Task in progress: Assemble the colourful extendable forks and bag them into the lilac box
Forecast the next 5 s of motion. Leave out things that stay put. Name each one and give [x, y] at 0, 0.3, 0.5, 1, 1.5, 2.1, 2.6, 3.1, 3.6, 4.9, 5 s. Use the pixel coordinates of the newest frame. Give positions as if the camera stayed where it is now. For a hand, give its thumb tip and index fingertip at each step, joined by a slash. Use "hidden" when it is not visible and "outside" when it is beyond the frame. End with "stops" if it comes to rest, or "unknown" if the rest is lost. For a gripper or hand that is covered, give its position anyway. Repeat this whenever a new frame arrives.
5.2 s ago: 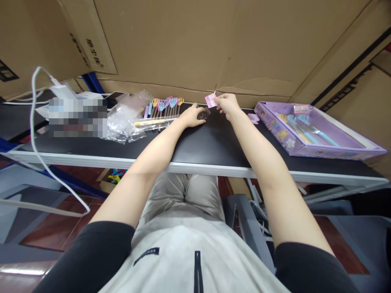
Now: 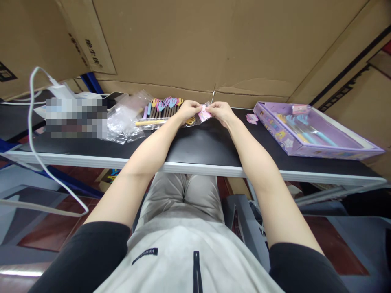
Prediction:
left hand: [202, 109]/[202, 110] [202, 108]/[202, 109] [203, 108]/[202, 109] [206, 108]/[203, 108] [204, 124]/[204, 114] [204, 123]/[204, 114] [203, 122]/[204, 114] stops
right hand: [203, 111]/[208, 110] [201, 107]/[207, 108] [201, 107]/[207, 109] [201, 108]/[207, 109] [203, 107]/[208, 108] [206, 110]/[209, 110] [205, 109]/[206, 110] [201, 110]/[207, 110] [205, 108]/[209, 108] [205, 97]/[209, 105] [205, 95]/[209, 104]

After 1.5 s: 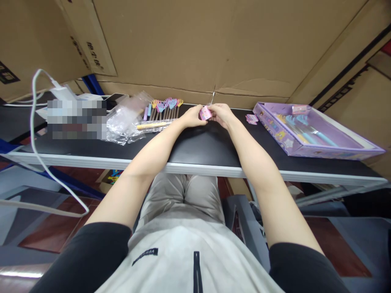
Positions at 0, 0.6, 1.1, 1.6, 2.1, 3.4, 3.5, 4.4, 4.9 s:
pink label card: [205, 113] [205, 114] [205, 113] [206, 114] [204, 113] [203, 110] [203, 110] [218, 104] [222, 97]
yellow fork in clear bag: [168, 124] [168, 123] [168, 124] [168, 123] [168, 122] [169, 122] [169, 122] [187, 117] [197, 118]
right hand: [203, 107]/[208, 109] [206, 110]/[209, 110] [205, 109]/[206, 110] [201, 110]/[207, 111] [205, 109]/[209, 109] [205, 98]/[209, 105] [205, 95]/[209, 105] [221, 105]/[220, 104] [229, 100]/[228, 99]

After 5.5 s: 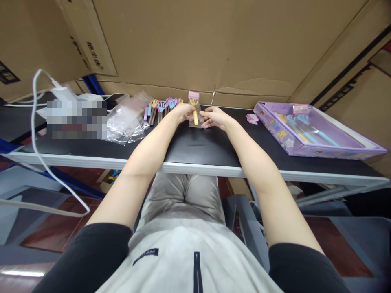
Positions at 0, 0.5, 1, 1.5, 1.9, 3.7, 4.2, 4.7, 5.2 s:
pink label card: [194, 95] [190, 99] [196, 98] [199, 99] [199, 99] hidden [278, 109] stops
yellow fork in clear bag: [195, 113] [195, 116] [195, 119] [195, 120] [195, 120] hidden [291, 128] stops
left hand: [195, 112]/[195, 107] [194, 116]/[196, 111] [192, 121]/[195, 121] [186, 121]/[190, 119] [193, 119]/[192, 120] [199, 120]/[201, 122] stops
right hand: [199, 112]/[202, 111] [194, 128]/[194, 112] [193, 130]/[192, 124] [203, 125]/[203, 125] [205, 120]/[204, 123] unknown

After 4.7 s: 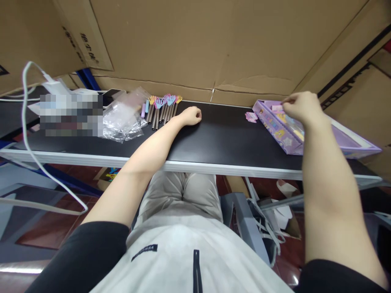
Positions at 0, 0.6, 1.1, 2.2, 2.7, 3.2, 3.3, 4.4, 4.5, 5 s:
light blue fork handle: [147, 107] [147, 107] [143, 111] [149, 84] [146, 78] [146, 83] [146, 83] [181, 108] [182, 109] [184, 107]
blue fork head with telescopic metal shaft: [158, 112] [158, 112] [158, 112] [158, 112] [157, 111] [155, 112] [157, 113] [217, 94] [218, 96] [220, 97]
left hand: [197, 120]/[200, 120] [197, 121]/[200, 122] [160, 95]/[151, 95] [150, 92]/[149, 94] [153, 87]/[148, 78] [156, 90]/[140, 78] [156, 88]/[137, 77] [179, 114]/[183, 111] [181, 114]/[184, 111] [185, 112]/[186, 109]
right hand: [285, 106]/[281, 105] [212, 119]/[208, 115] [212, 119]/[208, 115] [185, 112]/[183, 115] [155, 115]/[156, 112] [154, 115]/[154, 110] [156, 112]/[156, 110] [209, 93]/[212, 97] stops

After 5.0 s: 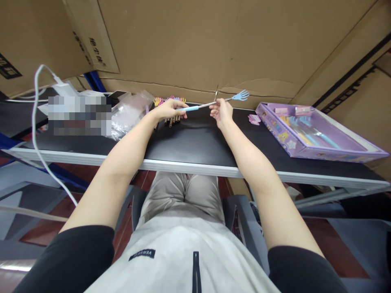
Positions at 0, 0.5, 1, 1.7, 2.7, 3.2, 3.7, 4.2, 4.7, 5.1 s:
light blue fork handle: [188, 109] [186, 106] [184, 105] [184, 105] [185, 104] [187, 104] [188, 105] [189, 106] [187, 105] [180, 103]
blue fork head with telescopic metal shaft: [224, 100] [223, 100] [221, 100] [221, 100] [217, 98] [220, 96] [220, 97] [220, 98] [215, 100] [208, 101]
left hand: [189, 114]/[189, 111] [188, 109]/[188, 107] [187, 108]/[185, 106] [188, 107]/[186, 106] [191, 105]/[186, 107] [192, 105]/[189, 107] [193, 105]/[190, 106] [196, 106]/[192, 107] [191, 108]/[189, 109] [185, 107]/[187, 104]
right hand: [213, 96]/[216, 100] [211, 93]/[215, 101] [208, 93]/[215, 102] [208, 90]/[213, 103] [221, 85]/[221, 99] [217, 81]/[219, 98] [219, 82]/[220, 99] [211, 84]/[218, 101] [208, 86]/[213, 103] [199, 91]/[204, 102]

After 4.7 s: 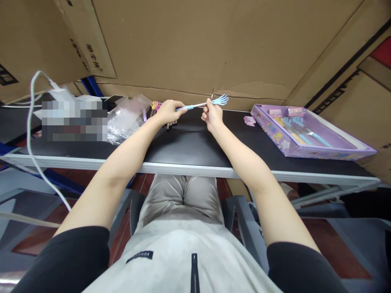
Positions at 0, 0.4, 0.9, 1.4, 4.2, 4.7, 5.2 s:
light blue fork handle: [184, 108] [177, 106] [171, 107] [175, 108] [155, 97] [140, 93] [144, 94]
blue fork head with telescopic metal shaft: [211, 103] [204, 103] [196, 101] [202, 105] [210, 92] [215, 89] [212, 95]
left hand: [187, 111]/[186, 112] [182, 110]/[184, 107] [177, 108]/[181, 107] [183, 110]/[186, 109] [166, 97]/[165, 100] [147, 93]/[147, 93] [150, 95]/[150, 94]
right hand: [203, 90]/[209, 106] [195, 95]/[200, 105] [196, 99]/[199, 106] [198, 100]/[202, 106] [228, 86]/[229, 94] [258, 88]/[261, 89] unknown

